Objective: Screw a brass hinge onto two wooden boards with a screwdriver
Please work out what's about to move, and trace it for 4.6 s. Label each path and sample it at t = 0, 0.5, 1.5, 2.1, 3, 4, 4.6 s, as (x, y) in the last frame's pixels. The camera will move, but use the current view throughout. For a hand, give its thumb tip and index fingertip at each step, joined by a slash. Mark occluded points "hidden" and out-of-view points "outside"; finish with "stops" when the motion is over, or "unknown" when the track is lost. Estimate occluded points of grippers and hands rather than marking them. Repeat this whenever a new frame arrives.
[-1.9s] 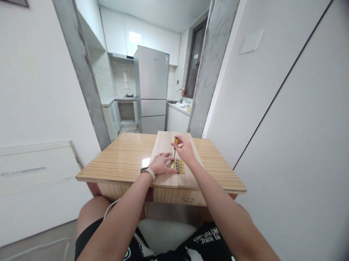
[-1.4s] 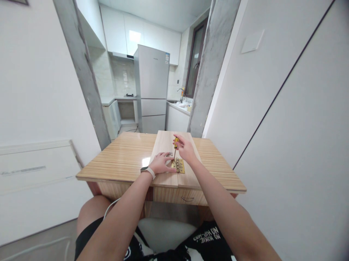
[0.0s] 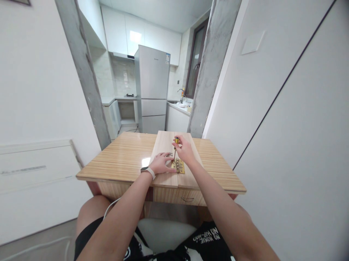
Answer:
left hand: (176, 172)/(174, 160) (176, 172)/(174, 160) (176, 172)/(174, 160) (176, 172)/(174, 160) (177, 145)/(180, 136) (179, 141)/(181, 139) (178, 141)/(180, 137)
right hand: (173, 144)/(173, 138) (174, 145)/(174, 138) (173, 145)/(174, 137) (175, 143)/(173, 137) (174, 141)/(174, 138) (185, 158)/(186, 160) (186, 158)/(186, 160)

